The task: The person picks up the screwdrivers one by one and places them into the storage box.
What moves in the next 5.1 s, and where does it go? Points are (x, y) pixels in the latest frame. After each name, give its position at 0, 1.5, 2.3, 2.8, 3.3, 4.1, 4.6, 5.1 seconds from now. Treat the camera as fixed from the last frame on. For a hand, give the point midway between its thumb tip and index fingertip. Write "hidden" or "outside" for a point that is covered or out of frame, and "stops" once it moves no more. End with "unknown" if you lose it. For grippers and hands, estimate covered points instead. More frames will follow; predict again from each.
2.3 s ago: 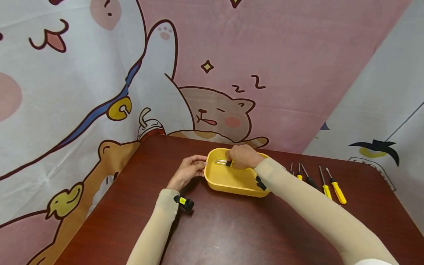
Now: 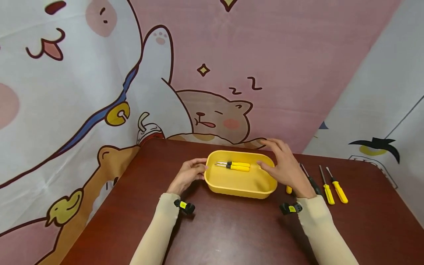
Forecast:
yellow screwdriver with black collar: (337, 185) (337, 185) (337, 185) (337, 185) (338, 187) (339, 187) (337, 184) (332, 176)
right hand: (264, 153) (319, 150) (338, 165) (338, 175) (340, 183) (340, 182) (339, 178) (334, 172)

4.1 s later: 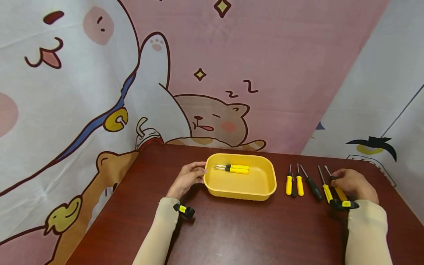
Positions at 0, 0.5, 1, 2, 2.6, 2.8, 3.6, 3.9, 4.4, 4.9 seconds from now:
yellow screwdriver with black collar: (337, 186) (334, 183) (329, 176) (318, 166) (312, 161) (309, 158) (305, 148) (301, 146) (292, 148) (278, 152)
right hand: (339, 182) (338, 177) (332, 171) (321, 162) (314, 158) (312, 155) (308, 144) (304, 144) (295, 146) (280, 151)

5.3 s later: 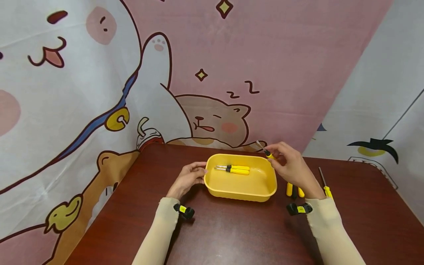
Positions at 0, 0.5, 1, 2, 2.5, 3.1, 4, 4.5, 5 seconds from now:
yellow screwdriver with black collar: (270, 157) (259, 162) (254, 165) (242, 165) (237, 167) (229, 169) (229, 172) stops
right hand: (273, 156) (261, 163) (255, 166) (244, 166) (239, 167) (231, 171) (231, 174) (233, 174) (236, 173)

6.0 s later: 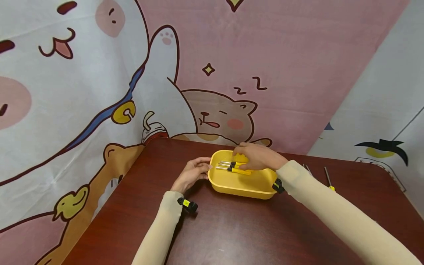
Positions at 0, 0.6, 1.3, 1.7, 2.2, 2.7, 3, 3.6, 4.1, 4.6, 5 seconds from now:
right hand: (241, 163) (246, 158) (261, 153) (279, 149) (298, 149) (315, 154) (321, 158) (328, 170) (334, 179) (335, 181) (336, 182)

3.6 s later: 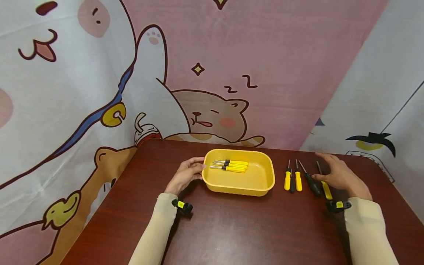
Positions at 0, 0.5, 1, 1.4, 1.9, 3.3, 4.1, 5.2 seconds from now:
long-shaft yellow screwdriver: (324, 183) (324, 183) (324, 182) (324, 183) (325, 182) (322, 161) (313, 156) (297, 156)
right hand: (320, 165) (326, 174) (327, 176) (328, 177) (328, 178) (324, 158) (315, 154) (299, 154)

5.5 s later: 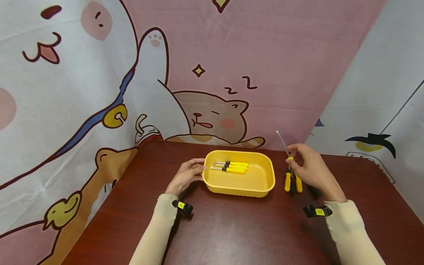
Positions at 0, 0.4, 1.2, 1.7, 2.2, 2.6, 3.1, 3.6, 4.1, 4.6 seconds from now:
long-shaft yellow screwdriver: (290, 158) (280, 161) (265, 169) (259, 168) (250, 166) (245, 166) (238, 168) (234, 170) (233, 172) (232, 173)
right hand: (293, 156) (282, 160) (266, 168) (259, 168) (251, 167) (247, 167) (240, 169) (239, 170) (236, 173) (236, 173)

